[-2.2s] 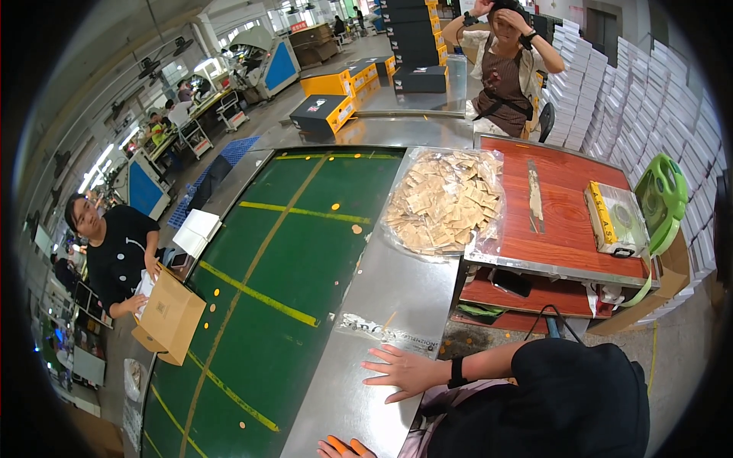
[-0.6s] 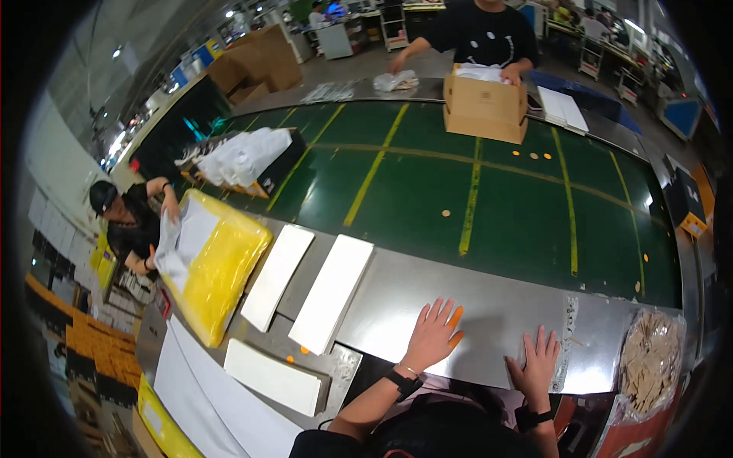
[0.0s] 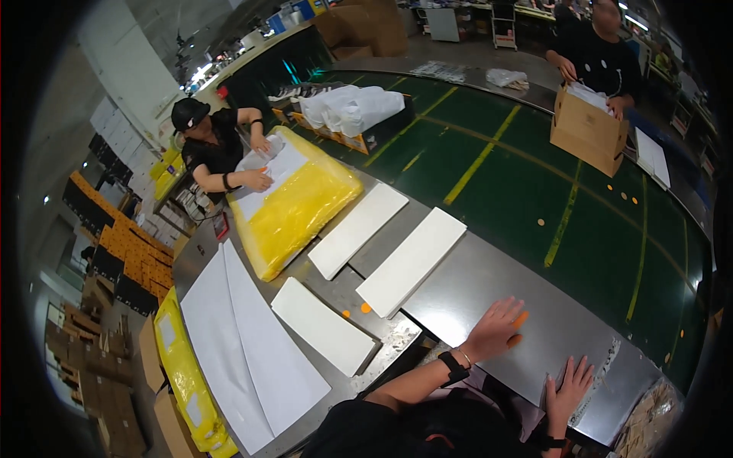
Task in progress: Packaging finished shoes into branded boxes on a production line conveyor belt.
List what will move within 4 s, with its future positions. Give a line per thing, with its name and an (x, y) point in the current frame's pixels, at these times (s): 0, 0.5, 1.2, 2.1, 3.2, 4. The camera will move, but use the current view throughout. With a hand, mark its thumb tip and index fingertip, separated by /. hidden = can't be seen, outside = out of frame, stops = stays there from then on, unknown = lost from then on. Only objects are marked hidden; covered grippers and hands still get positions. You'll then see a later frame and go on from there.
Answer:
left hand: (514, 337)/(518, 318) (437, 275)/(431, 235) (413, 278)/(404, 253) (426, 276)/(401, 236) (406, 257)/(395, 218) (408, 249)/(392, 216)
right hand: (551, 382)/(573, 360) (554, 380)/(575, 359) (553, 379)/(574, 357) (539, 374)/(562, 357) (535, 372)/(558, 354) (527, 366)/(551, 347)

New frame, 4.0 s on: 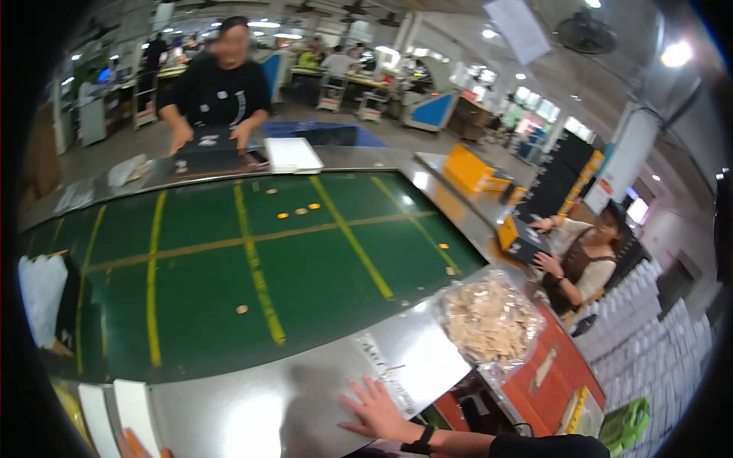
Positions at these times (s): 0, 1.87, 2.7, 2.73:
left hand: (168, 451)/(130, 432) (180, 444)/(140, 426) (155, 439)/(128, 425) (157, 439)/(129, 425)
right hand: (347, 424)/(342, 396) (589, 261)/(595, 251) (351, 405)/(345, 374) (347, 405)/(343, 374)

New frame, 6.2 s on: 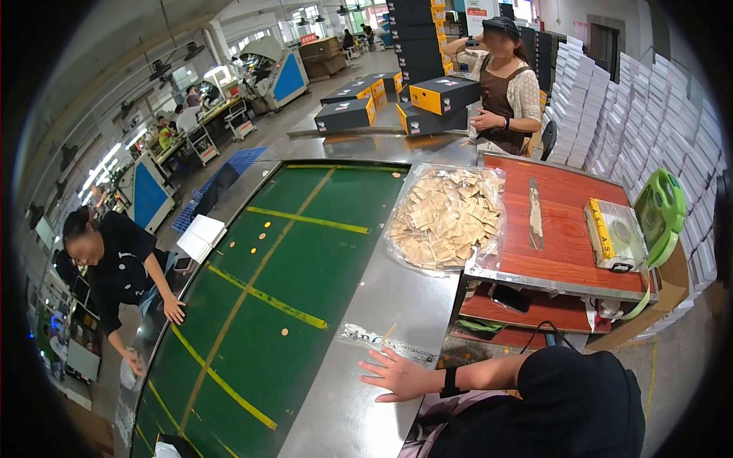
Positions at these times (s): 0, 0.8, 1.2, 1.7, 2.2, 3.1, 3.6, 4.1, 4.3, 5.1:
black and orange shoebox: hidden outside outside outside outside outside outside (245, 436) (276, 431) hidden
shoe wrapped in white tissue: hidden hidden hidden hidden hidden hidden outside (190, 436) (215, 439) (269, 402)
shoe wrapped in white tissue: hidden outside outside outside outside outside outside (218, 420) (253, 430) (329, 396)
right hand: (378, 400)/(363, 379) (386, 392)/(368, 372) (386, 387)/(365, 366) (384, 390)/(371, 362) (383, 403)/(369, 376) (374, 412)/(360, 384) (372, 416)/(358, 387) (361, 414)/(350, 388) (358, 417)/(346, 389) (353, 435)/(340, 404)

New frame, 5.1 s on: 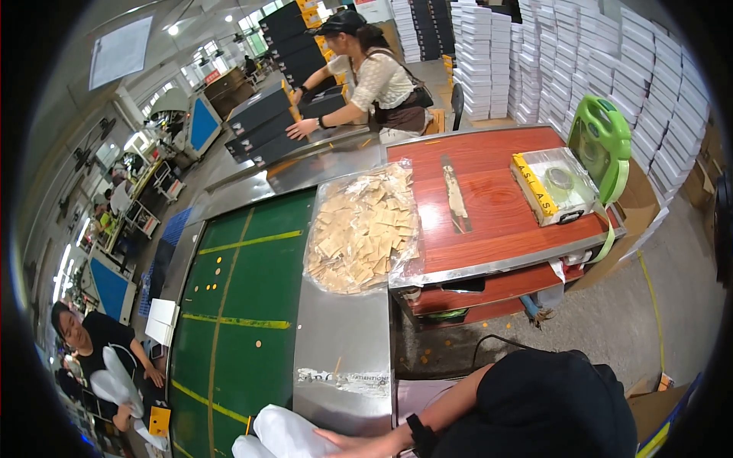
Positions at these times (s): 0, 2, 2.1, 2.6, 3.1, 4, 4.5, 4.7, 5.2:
black and orange shoebox: hidden (304, 442) (290, 433) (211, 452) (237, 443) outside stops
shoe wrapped in white tissue: (252, 449) (341, 368) (341, 368) (341, 368) (341, 368) (330, 369) (268, 457) outside outside
shoe wrapped in white tissue: (291, 434) (323, 320) stops
left hand: outside (278, 453)/(242, 436) outside outside outside outside outside outside outside
right hand: outside/(316, 432) outside/(219, 450) (253, 438)/(205, 410) (263, 316)/(226, 310) (296, 389)/(244, 376) (350, 370)/(307, 338) (302, 440)/(249, 411) outside (406, 449)/outside

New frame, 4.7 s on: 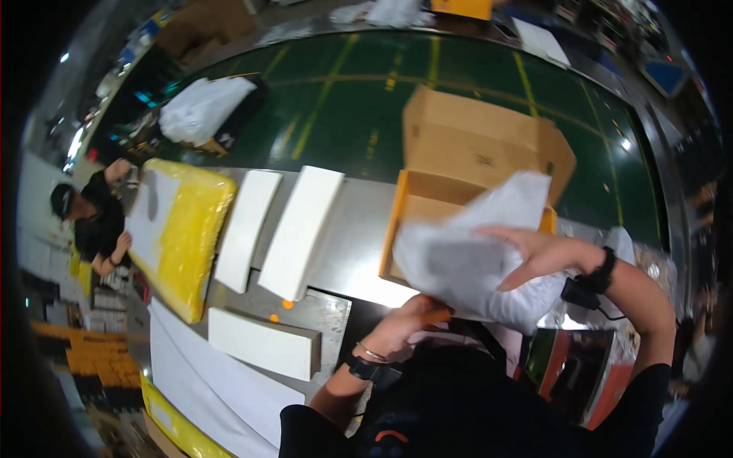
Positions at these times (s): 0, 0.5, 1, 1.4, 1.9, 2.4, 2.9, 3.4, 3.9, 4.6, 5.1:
shoe wrapped in white tissue: (479, 263) (458, 259) (471, 251) (495, 264) (514, 274) (514, 274) (472, 271) (528, 293) stops
shoe wrapped in white tissue: (620, 250) (620, 250) (620, 250) (620, 250) (611, 280) (578, 153) (513, 210) (526, 238) stops
white cardboard divider strip: (301, 232) (301, 232) (301, 160) (491, 234) (492, 223) (507, 240) (526, 262) stops
small brown desiccant packet: hidden hidden hidden hidden hidden hidden hidden hidden (638, 314) (647, 319) (664, 317)
left hand: (441, 305)/(449, 304) (333, 254)/(307, 237) (303, 225)/(294, 208) (447, 249)/(444, 245) (461, 247)/(446, 230) (562, 256)/(590, 169) (442, 237)/(493, 179) (432, 220)/(443, 182) (410, 235)/(404, 199) (416, 230)/(408, 200) (412, 235)/(406, 205)
right hand: (505, 288)/(476, 236) (492, 344)/(486, 273) (493, 306)/(493, 255) (476, 326)/(478, 288) (601, 295)/(629, 269) (593, 234)/(611, 172) (455, 288)/(450, 251) (604, 287)/(616, 274) (630, 315)/(635, 313) (639, 317)/(648, 312) (666, 322)/(667, 318)

